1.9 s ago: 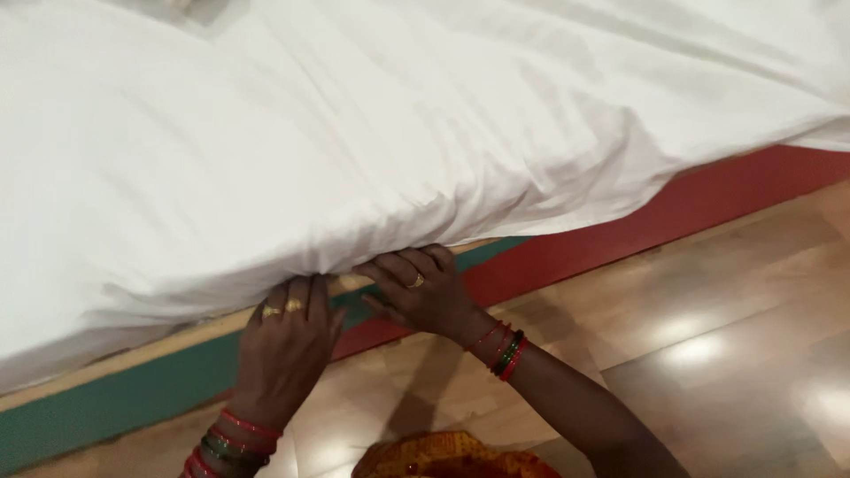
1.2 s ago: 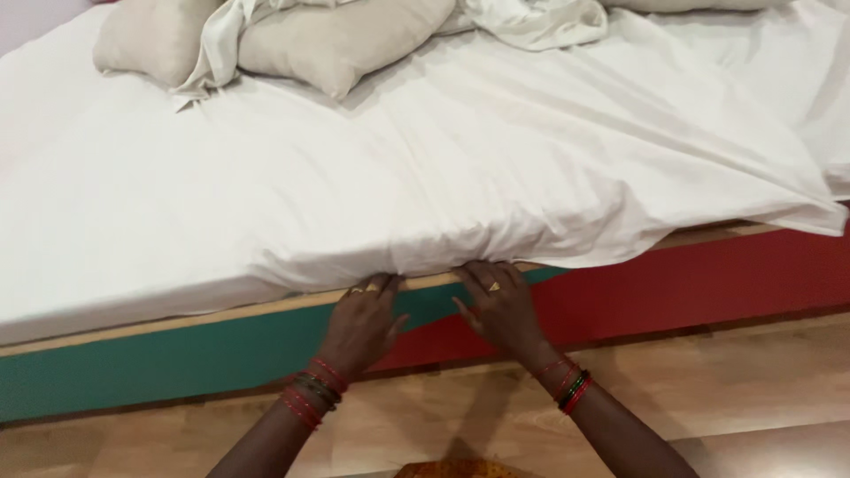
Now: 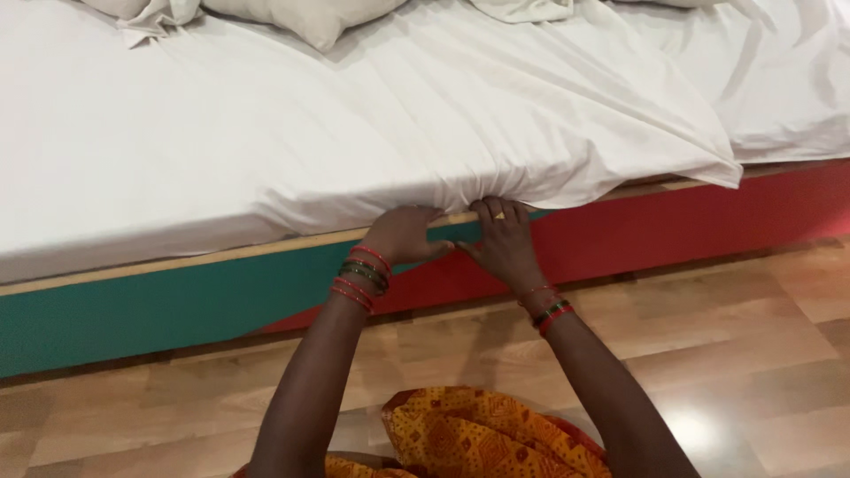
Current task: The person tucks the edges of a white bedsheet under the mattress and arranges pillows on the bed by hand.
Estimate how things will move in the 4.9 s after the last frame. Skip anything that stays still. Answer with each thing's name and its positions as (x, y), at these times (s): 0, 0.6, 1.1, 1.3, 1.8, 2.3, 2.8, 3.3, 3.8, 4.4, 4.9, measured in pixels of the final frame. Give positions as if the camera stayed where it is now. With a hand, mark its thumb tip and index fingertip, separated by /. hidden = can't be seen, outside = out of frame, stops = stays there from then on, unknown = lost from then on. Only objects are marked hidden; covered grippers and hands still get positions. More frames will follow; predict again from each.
white bedsheet: (412, 126) (436, 128) (463, 130) (461, 137) (451, 135) (402, 114) (377, 120) (339, 129) (332, 130) (331, 133) (321, 131)
left hand: (449, 250)/(442, 214) (430, 247)/(437, 209) (443, 230)/(439, 208) (443, 247)/(441, 212) (456, 212)/(453, 192) (451, 241)/(454, 198) (394, 250)/(389, 224) (332, 259)/(326, 226) (336, 256)/(322, 221) (310, 251)/(306, 225) (326, 256)/(306, 224)
right hand: (458, 243)/(474, 208) (459, 226)/(462, 205) (461, 231)/(461, 202) (471, 236)/(474, 205) (466, 212)/(465, 185) (474, 218)/(473, 194) (413, 250)/(415, 210) (400, 260)/(395, 216) (378, 263)/(359, 212) (362, 256)/(356, 222) (332, 263)/(317, 219)

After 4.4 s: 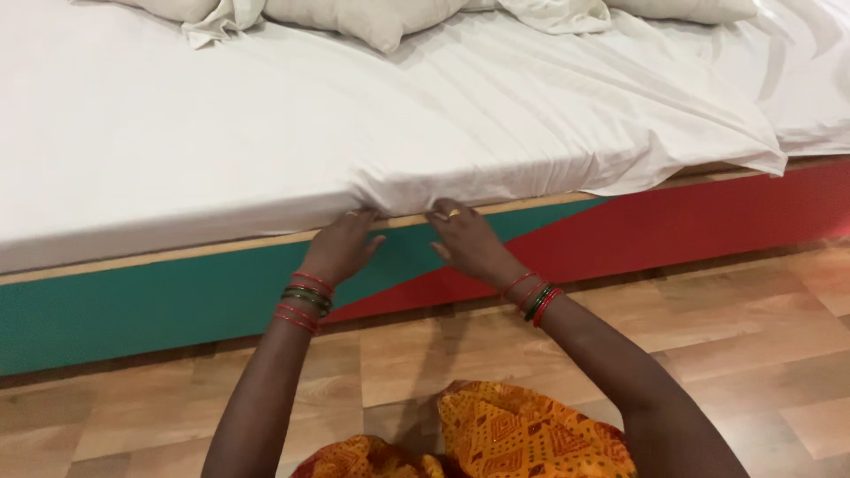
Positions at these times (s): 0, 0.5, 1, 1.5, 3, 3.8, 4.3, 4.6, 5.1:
white bedsheet: (412, 126) (403, 124) (396, 126) (387, 126) (209, 144) (183, 143) (231, 120) (284, 126) (325, 117)
left hand: (383, 241)/(378, 217) (398, 247)/(379, 215) (363, 238)/(345, 220) (357, 248)/(336, 216) (236, 247)/(244, 235) (207, 240)/(211, 221) (255, 233)/(244, 233) (318, 201)/(314, 186) (327, 188)/(324, 185)
right hand: (432, 248)/(428, 214) (403, 254)/(394, 209) (393, 256)/(378, 210) (373, 231)/(368, 207) (295, 264)/(279, 221) (243, 253)/(237, 209) (334, 229)/(328, 219) (466, 186)/(474, 183) (480, 188)/(488, 182)

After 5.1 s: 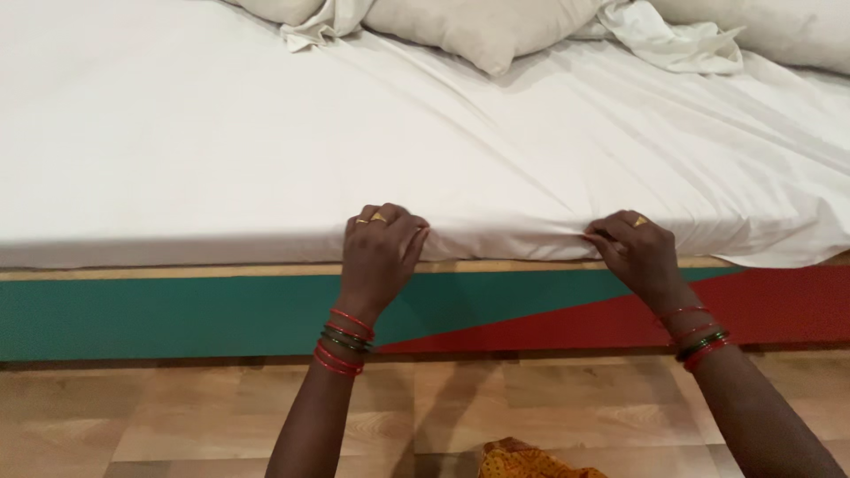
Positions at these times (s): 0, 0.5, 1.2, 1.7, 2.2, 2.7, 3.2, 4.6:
white bedsheet: (425, 153) (458, 159) (485, 163) (504, 155) (514, 150) (518, 150) (515, 156) (352, 193)
left hand: (424, 231)/(421, 227) (485, 232)/(479, 231) (560, 231)/(557, 212) (563, 220)/(555, 220) (595, 203)/(584, 198) (584, 205)/(572, 204) (596, 213)/(584, 212) (465, 249)/(465, 231)
right hand: (583, 238)/(594, 232) (618, 205)/(625, 205) (672, 190)/(699, 172) (700, 183)/(709, 191) (724, 181)/(734, 185) (743, 191)/(747, 199) (755, 194)/(766, 207) (555, 260)/(571, 241)

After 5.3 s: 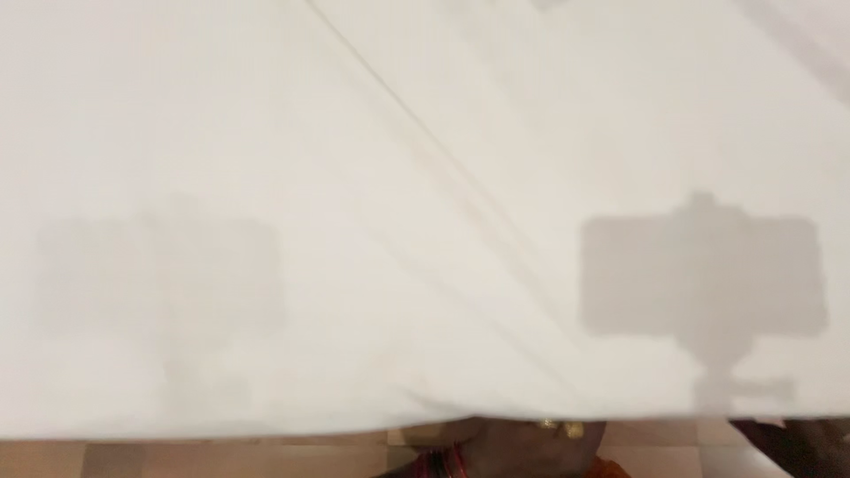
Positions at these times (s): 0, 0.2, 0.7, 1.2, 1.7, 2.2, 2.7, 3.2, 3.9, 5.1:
white bedsheet: (425, 219) (541, 37) outside hidden hidden hidden hidden hidden hidden outside
left hand: (568, 362)/(573, 333) (567, 340)/(569, 312) (501, 325)/(494, 310) (458, 211)/(420, 152) (459, 199)/(423, 151) outside (415, 19)/(378, 15) (405, 35)/outside (414, 84)/(367, 80) (574, 6)/outside
right hand: (644, 332)/(678, 309) (629, 365)/(656, 339) (628, 358)/(660, 322) (682, 305)/(672, 290) (553, 164)/(576, 96) (604, 171)/(608, 124) (611, 186)/(614, 145) (613, 229)/(627, 234) outside/(635, 4) outside

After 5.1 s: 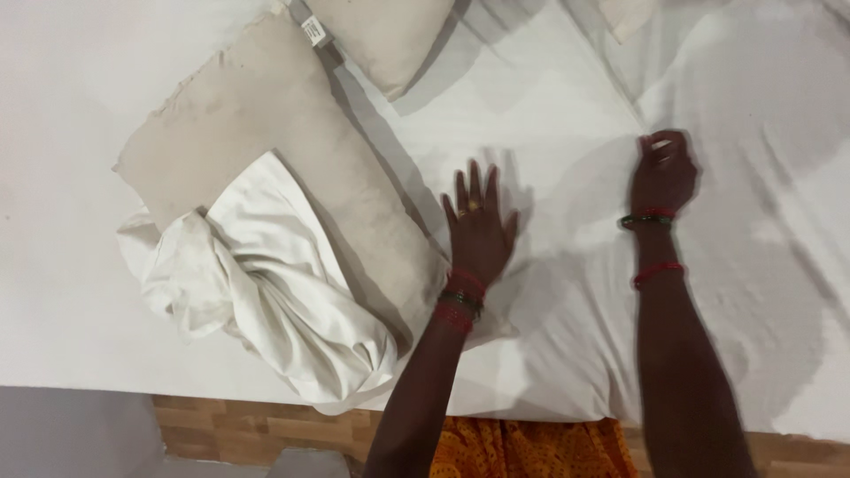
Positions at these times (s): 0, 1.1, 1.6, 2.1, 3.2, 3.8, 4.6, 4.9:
white bedsheet: (558, 239) (623, 259) (623, 259) (677, 204) (697, 173) outside stops
beige pillow: (388, 37) (388, 37) (368, 12) hidden (289, 303) hidden hidden hidden
plump beige pillow: (631, 16) outside (259, 138) (255, 185) stops
crumpled white cloth bundle: (769, 7) (769, 7) (769, 7) (769, 7) (769, 7) (769, 7) outside (337, 94)
left hand: (511, 209)/(486, 165) (581, 174)/(579, 134) (596, 217)/(590, 183) (602, 228)/(593, 189) (606, 215)/(598, 176) (493, 224)/(477, 195) outside (355, 182)/(322, 180)
right hand: (643, 138)/(653, 139) (707, 31)/(682, 11) (392, 150)/(359, 107) (623, 148)/(616, 136) outside (705, 168)/(740, 123) (722, 185)/(761, 137) (719, 183)/(758, 139)

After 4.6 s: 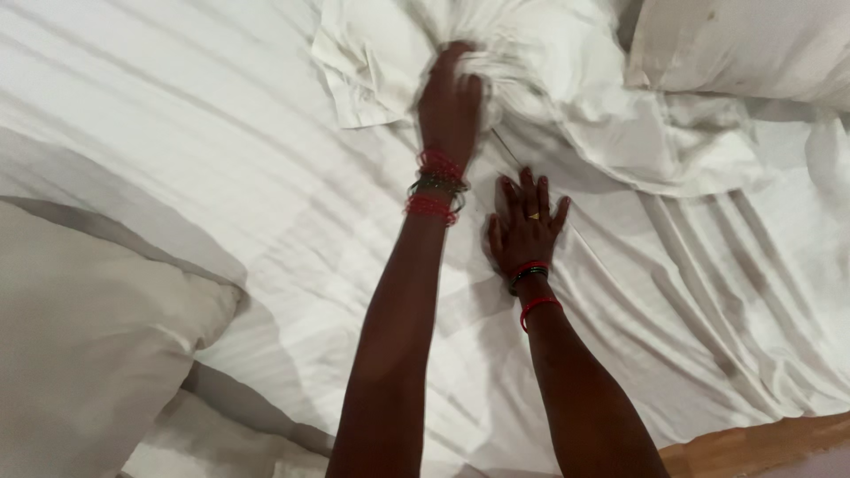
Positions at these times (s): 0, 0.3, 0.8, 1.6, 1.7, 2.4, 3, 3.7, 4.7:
white bedsheet: (465, 279) (465, 279) (465, 279) (447, 139) (449, 113) (421, 63) (423, 87) (422, 95) (485, 200)
crumpled white cloth bundle: (531, 73) (127, 178) (114, 77) stops
left hand: (471, 74)/(470, 41) (101, 265)/(67, 271) (437, 226)/(426, 191) (426, 217)/(426, 181) (425, 216)/(424, 181) (429, 208)/(429, 172) (444, 214)/(447, 181) (440, 218)/(442, 185) (521, 186)/(517, 144)
right hand: (495, 218)/(507, 177) (493, 217)/(505, 178) (503, 206)/(522, 170) (611, 116)/(619, 118) (601, 92)/(605, 87) (572, 39)/(587, 20) (537, 33)/outside outside (574, 260)/(593, 233)

